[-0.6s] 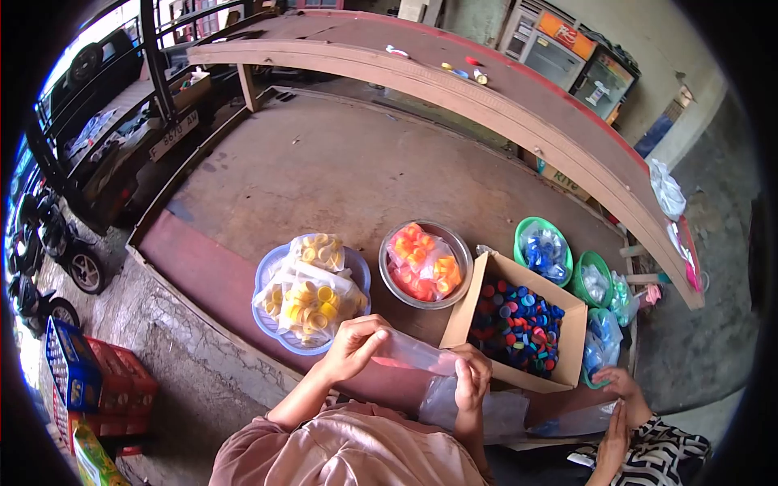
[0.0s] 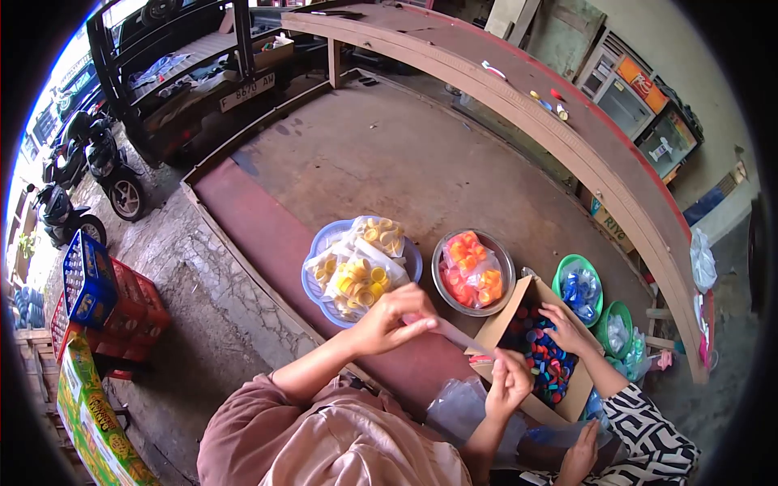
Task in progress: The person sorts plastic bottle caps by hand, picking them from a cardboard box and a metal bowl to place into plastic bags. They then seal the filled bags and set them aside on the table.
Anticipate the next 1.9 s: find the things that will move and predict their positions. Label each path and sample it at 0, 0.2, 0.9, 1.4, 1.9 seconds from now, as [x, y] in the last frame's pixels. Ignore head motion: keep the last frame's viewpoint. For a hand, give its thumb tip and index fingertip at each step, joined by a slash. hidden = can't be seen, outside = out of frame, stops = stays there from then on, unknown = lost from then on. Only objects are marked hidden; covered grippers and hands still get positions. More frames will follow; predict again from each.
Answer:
clear plastic zip bag with red seal: [457, 338] [436, 355] [441, 343] [441, 330] [439, 317]
left hand: [434, 326]/[429, 323] [409, 346]/[410, 336] [414, 358]/[416, 344] [403, 354]/[408, 346] [410, 338]/[410, 335]
right hand: [495, 359]/[495, 349] [468, 376]/[486, 365] [421, 387]/[457, 357] [423, 365]/[428, 357] [434, 356]/[427, 359]

